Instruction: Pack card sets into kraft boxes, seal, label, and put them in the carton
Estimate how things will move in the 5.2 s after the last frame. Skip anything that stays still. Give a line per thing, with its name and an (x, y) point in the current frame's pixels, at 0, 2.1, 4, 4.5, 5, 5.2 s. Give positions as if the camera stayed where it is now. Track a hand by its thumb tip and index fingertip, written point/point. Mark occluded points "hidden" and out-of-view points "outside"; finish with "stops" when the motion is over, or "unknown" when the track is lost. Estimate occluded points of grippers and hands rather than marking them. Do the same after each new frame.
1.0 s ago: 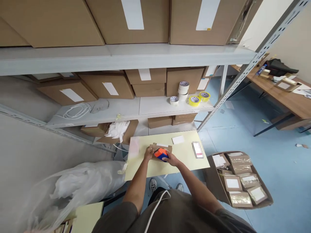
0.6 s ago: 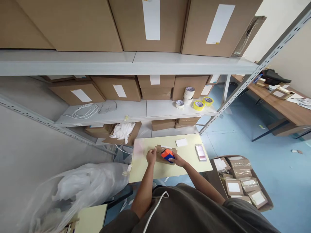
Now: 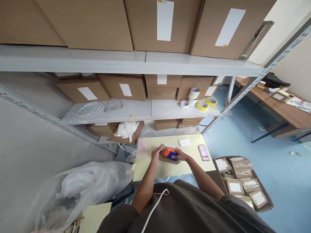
small kraft box: (169, 156) (170, 155) (174, 153) (167, 148) (168, 150) (169, 148)
orange and blue tape dispenser: (170, 153) (177, 152) (196, 159) stops
left hand: (163, 147)/(163, 147) (162, 157)/(163, 147) (168, 150)/(163, 145) (159, 145)/(156, 144) (164, 155)/(157, 147) (162, 154)/(157, 144)
right hand: (171, 157)/(170, 154) (175, 151)/(181, 153) (180, 153)/(183, 152) (179, 145)/(179, 144) (174, 155)/(176, 150) (178, 154)/(181, 146)

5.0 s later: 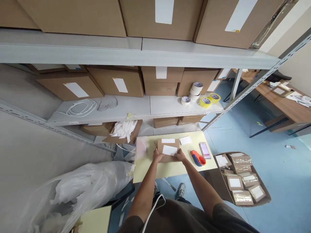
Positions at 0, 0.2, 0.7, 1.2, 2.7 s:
left hand: (164, 155)/(157, 147) (163, 154)/(157, 144) (156, 158)/(152, 149) (170, 162)/(165, 150) (168, 160)/(166, 149)
right hand: (175, 155)/(177, 149) (179, 154)/(182, 145) (186, 160)/(185, 150) unknown

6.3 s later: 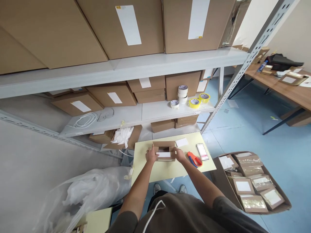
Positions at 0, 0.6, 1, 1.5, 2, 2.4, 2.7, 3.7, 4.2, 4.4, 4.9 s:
small kraft box: (164, 151) (164, 153) (165, 152) (172, 152) (173, 152) (171, 154) stops
orange and blue tape dispenser: (194, 159) (194, 159) (194, 159) (191, 156) (183, 153) (175, 150) (177, 153) (175, 151) stops
left hand: (158, 154)/(153, 144) (159, 156)/(158, 149) (162, 156)/(160, 149) (168, 155)/(165, 148) (168, 155)/(165, 148) (168, 157)/(166, 148) (169, 159)/(167, 149) (166, 146)/(167, 148) (157, 148)/(159, 149) (154, 150)/(155, 151) (160, 153)/(159, 153)
right hand: (174, 154)/(171, 149) (175, 156)/(172, 151) (178, 155)/(179, 147) (194, 160)/(194, 158) unknown

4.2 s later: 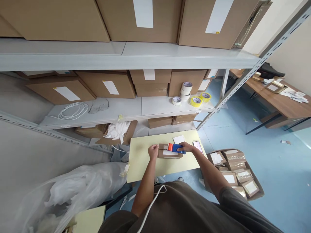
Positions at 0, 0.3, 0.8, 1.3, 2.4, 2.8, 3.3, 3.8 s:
small kraft box: (170, 152) (170, 152) (170, 152) (175, 152) (153, 152) (169, 153) (174, 150) (160, 153)
orange and blue tape dispenser: (175, 148) (174, 149) (173, 149) (177, 149) (155, 148) (170, 148) (196, 152) (160, 150)
left hand: (157, 145)/(158, 146) (152, 147)/(153, 148) (158, 150)/(156, 150) (164, 148)/(165, 150) (148, 144)/(151, 147) (163, 145)/(164, 147) (168, 144)/(169, 148) (150, 146)/(151, 147)
right hand: (177, 151)/(180, 150) (177, 152)/(178, 151) (173, 150)/(177, 150) (175, 151)/(180, 148) (155, 150)/(162, 147) (170, 150)/(176, 147) (194, 152)/(201, 154) (160, 151)/(166, 149)

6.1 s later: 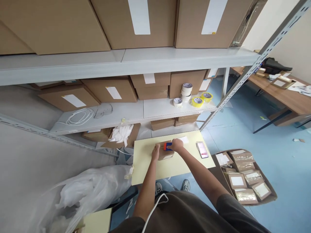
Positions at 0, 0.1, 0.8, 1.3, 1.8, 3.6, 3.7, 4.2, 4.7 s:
small kraft box: (165, 151) (165, 150) (167, 148) (168, 148) (166, 142) stops
orange and blue tape dispenser: (168, 146) (169, 146) (181, 150) (194, 156) (192, 155) stops
white shipping label: (184, 140) (184, 140) (184, 140) (184, 140) (184, 140) (182, 139) (182, 139) (187, 137) (192, 139)
spare white labels: hidden hidden hidden hidden hidden (183, 140) (183, 140) (188, 138) (191, 141)
left hand: (158, 145)/(158, 146) (160, 144)/(159, 144) (165, 143)/(163, 143) (165, 142)/(163, 143) (162, 148)/(158, 142) unknown
right hand: (168, 147)/(172, 145) (169, 147)/(174, 145) (182, 148)/(184, 146) (184, 148)/(184, 148) (175, 145)/(174, 144) (185, 145)/(183, 140) (186, 143)/(185, 138) (193, 135)/(195, 138) (193, 138)/(193, 137)

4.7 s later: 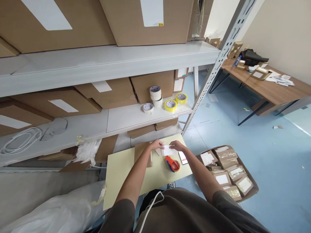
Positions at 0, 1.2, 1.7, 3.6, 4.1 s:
white shipping label: (168, 150) (164, 152) (143, 150) (147, 158) (125, 156)
spare white labels: (168, 151) (168, 150) (162, 150) (165, 148) (165, 148)
white label backing paper: hidden hidden hidden (145, 160) (99, 163)
left hand: (165, 150)/(163, 148) (161, 149)/(160, 151) (147, 157)/(147, 157) (144, 157)/(148, 158) (90, 168)/(99, 168)
right hand: (170, 148)/(170, 146) (165, 148)/(162, 148) (156, 152)/(155, 152) (148, 159)/(151, 160) (127, 158)/(131, 154)

